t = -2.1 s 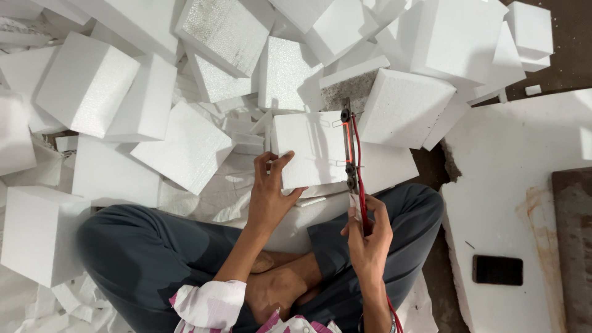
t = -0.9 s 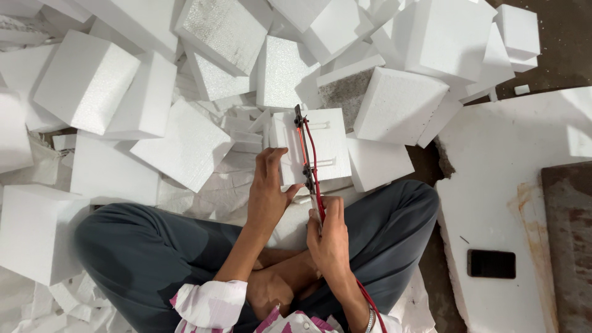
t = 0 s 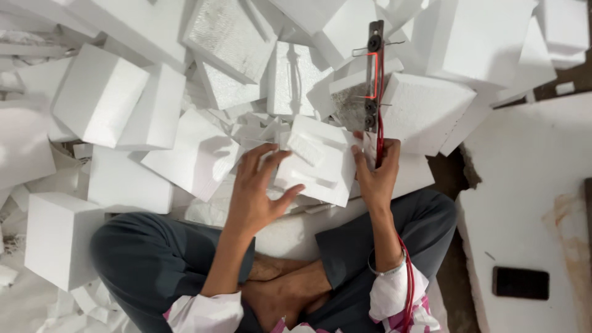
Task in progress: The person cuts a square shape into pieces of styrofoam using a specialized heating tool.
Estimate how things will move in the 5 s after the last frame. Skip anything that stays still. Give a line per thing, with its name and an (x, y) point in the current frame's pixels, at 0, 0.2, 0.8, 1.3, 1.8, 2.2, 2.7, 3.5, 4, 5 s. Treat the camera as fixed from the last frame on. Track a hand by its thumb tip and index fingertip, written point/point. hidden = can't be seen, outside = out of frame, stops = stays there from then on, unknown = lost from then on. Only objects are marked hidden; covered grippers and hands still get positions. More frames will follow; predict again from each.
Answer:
hot wire cutter with red cable: (374, 97) (360, 94) (372, 111) (358, 118) (333, 154) (326, 157) (325, 157) (290, 169) (363, 91) (359, 107)
white square foam block: (316, 160) (314, 155) (309, 157) (297, 150) (296, 151) (296, 151) (295, 150) (302, 149) (302, 146) hidden
white square foam block: (155, 109) (155, 109) (155, 109) (155, 109) (155, 109) (155, 109) (155, 109) (155, 109) (155, 109) (125, 96)
left hand: (304, 188)/(288, 153) (312, 198)/(301, 156) (312, 160)/(281, 124) (289, 196)/(276, 166) (289, 196)/(278, 166) (292, 195)/(276, 165) (291, 195)/(274, 165) (292, 193)/(276, 164) (298, 195)/(264, 156) (145, 144)/(101, 113)
right hand: (356, 142)/(372, 144) (349, 140)/(366, 142) (346, 155)/(365, 156) (359, 172)/(364, 170) (345, 198)/(352, 189) (338, 200)/(348, 194) (340, 202)/(348, 194) (307, 221)/(312, 208) (359, 148)/(365, 144) (325, 158)/(351, 153)

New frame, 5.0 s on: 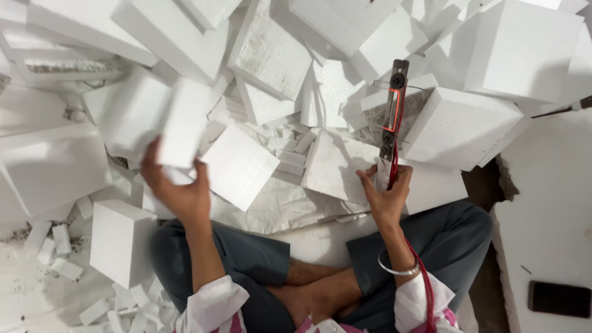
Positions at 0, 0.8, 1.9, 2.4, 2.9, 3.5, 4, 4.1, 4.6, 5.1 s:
hot wire cutter with red cable: (392, 125) (386, 139) (390, 148) (396, 153) (409, 176) (388, 182) (391, 183) (390, 184) (380, 185) (357, 185)
white square foam block: (183, 123) (195, 191) (282, 233) (325, 187) (337, 176) (345, 172) (348, 172) (348, 173) (351, 174) (354, 172)
left hand: (199, 164)/(167, 140) (164, 194)/(190, 173) (258, 207)/(267, 184) (313, 181)/(280, 148) (336, 212)/(320, 176) (347, 209)/(330, 176) (350, 209)/(333, 177) (350, 210)/(333, 177) (354, 209)/(336, 176) (355, 206)/(327, 173)
right hand: (359, 174)/(385, 169) (365, 178)/(388, 175) (367, 188)/(391, 186) (373, 191)/(391, 190) (414, 218)/(413, 222) (398, 234)/(400, 217) (397, 237)/(404, 224) (396, 237)/(402, 222) (385, 231)/(392, 219) (365, 239)/(372, 223)

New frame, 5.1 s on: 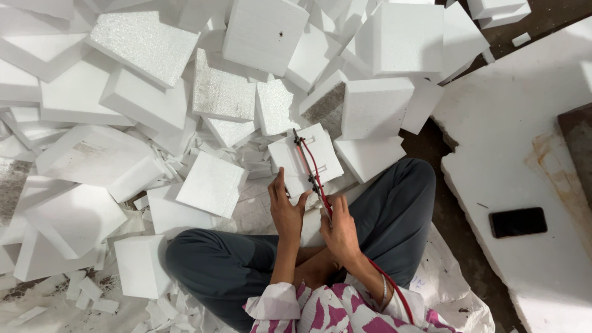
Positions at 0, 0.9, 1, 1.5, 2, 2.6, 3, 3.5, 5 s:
hot wire cutter with red cable: (310, 173) (347, 136) (341, 126) (338, 132) (340, 129) (337, 161) (334, 161) (326, 168) (344, 150)
left hand: (312, 190)/(281, 169) (300, 196)/(282, 165) (306, 191)/(291, 165) (296, 158)/(294, 143) (311, 197)/(306, 180) (312, 201)/(294, 176) (311, 202)/(294, 178) (307, 204)/(297, 177) (141, 256)/(127, 241)
right hand: (325, 216)/(327, 201) (345, 182)/(354, 170) (334, 172)/(351, 159) (330, 170)/(344, 158) (331, 167)/(346, 156) (352, 198)/(356, 191) (352, 195)/(357, 189) (342, 202)/(349, 192) (353, 181)/(356, 176)

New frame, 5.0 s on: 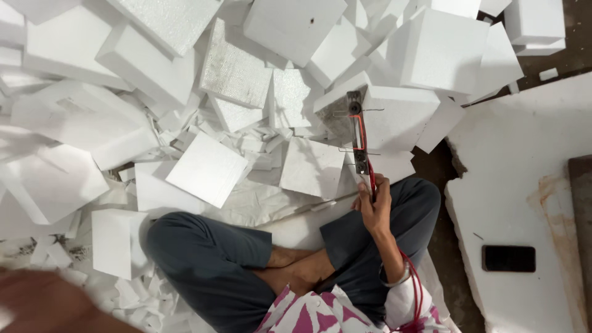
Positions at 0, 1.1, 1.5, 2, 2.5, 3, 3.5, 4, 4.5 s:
hot wire cutter with red cable: (360, 148) (359, 130) (375, 158) (362, 162) (352, 167) (344, 167) (321, 173) (336, 167) (355, 143)
white square foam block: (207, 168) (293, 153) (305, 151) (317, 157) (316, 158) (315, 159) (318, 157) (319, 157) (310, 160)
left hand: (138, 224)/(125, 206) (280, 181)/(251, 163) (297, 188)/(289, 160) (310, 191)/(299, 168) (314, 193)/(302, 170) (314, 192)/(301, 169) (315, 192)/(297, 167) (314, 189)/(298, 165) (324, 199)/(307, 171)
right hand: (363, 181)/(367, 176) (346, 169)/(358, 166) (375, 198)/(380, 197) (365, 205)/(371, 193) (357, 209)/(361, 198) (348, 205)/(353, 199) (329, 212)/(335, 206) (338, 214)/(344, 205) (364, 185)/(367, 176)

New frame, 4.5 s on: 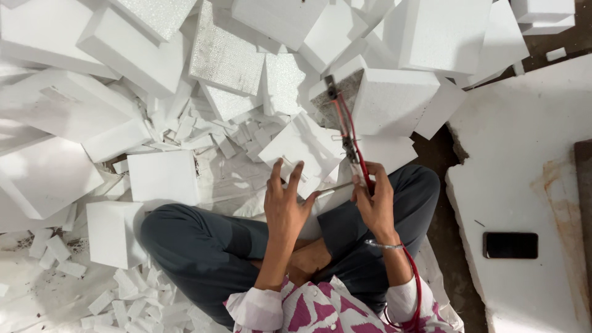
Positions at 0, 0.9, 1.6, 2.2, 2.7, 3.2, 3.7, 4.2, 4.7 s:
hot wire cutter with red cable: (346, 134) (333, 155) (308, 165) (322, 163) (376, 125) (345, 128) (357, 126) (348, 123) (348, 115)
white square foam block: (301, 154) (300, 153) (302, 149) (321, 143) (325, 147) (261, 175) hidden hidden hidden
smudged off-white foam block: hidden hidden hidden hidden hidden (313, 153) (306, 152) (270, 122) (278, 108)
left hand: (317, 193)/(298, 164) (306, 189)/(291, 171) (307, 186)/(282, 159) (298, 183)/(286, 156) (306, 181)/(302, 165) (239, 194)/(214, 173) (300, 183)/(296, 162) (266, 153)/(260, 132) (281, 137)/(266, 108)
right hand: (356, 178)/(359, 168) (349, 194)/(354, 187) (325, 206)/(331, 197) (336, 211)/(340, 201) (366, 167)/(373, 159) (346, 171)/(350, 161) (351, 163)/(355, 163) (345, 163)/(351, 162) (344, 156)/(349, 157)

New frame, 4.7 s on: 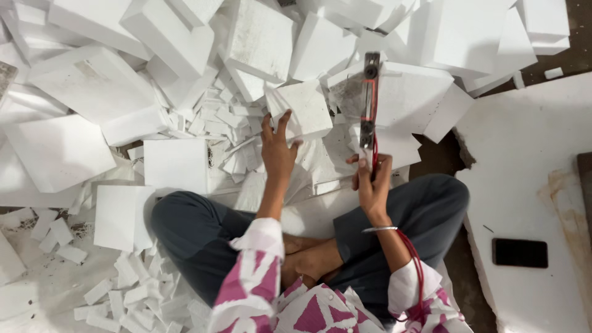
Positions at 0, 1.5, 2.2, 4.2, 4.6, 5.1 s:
hot wire cutter with red cable: (369, 118) (362, 90) (342, 91) hidden (357, 116) (327, 123)
white square foam block: (176, 166) (232, 143) (263, 112) (258, 137) (278, 113) (283, 116)
left hand: (301, 140)/(288, 111) (214, 160)/(195, 142) (272, 150)/(244, 115) (281, 159)/(256, 131) (292, 148)/(266, 116) (296, 152)/(268, 118)
right hand: (363, 159)/(368, 160) (354, 136)/(359, 137) (334, 136)/(342, 139) (285, 141)/(291, 126) (353, 159)/(360, 147) (333, 167)/(338, 156)

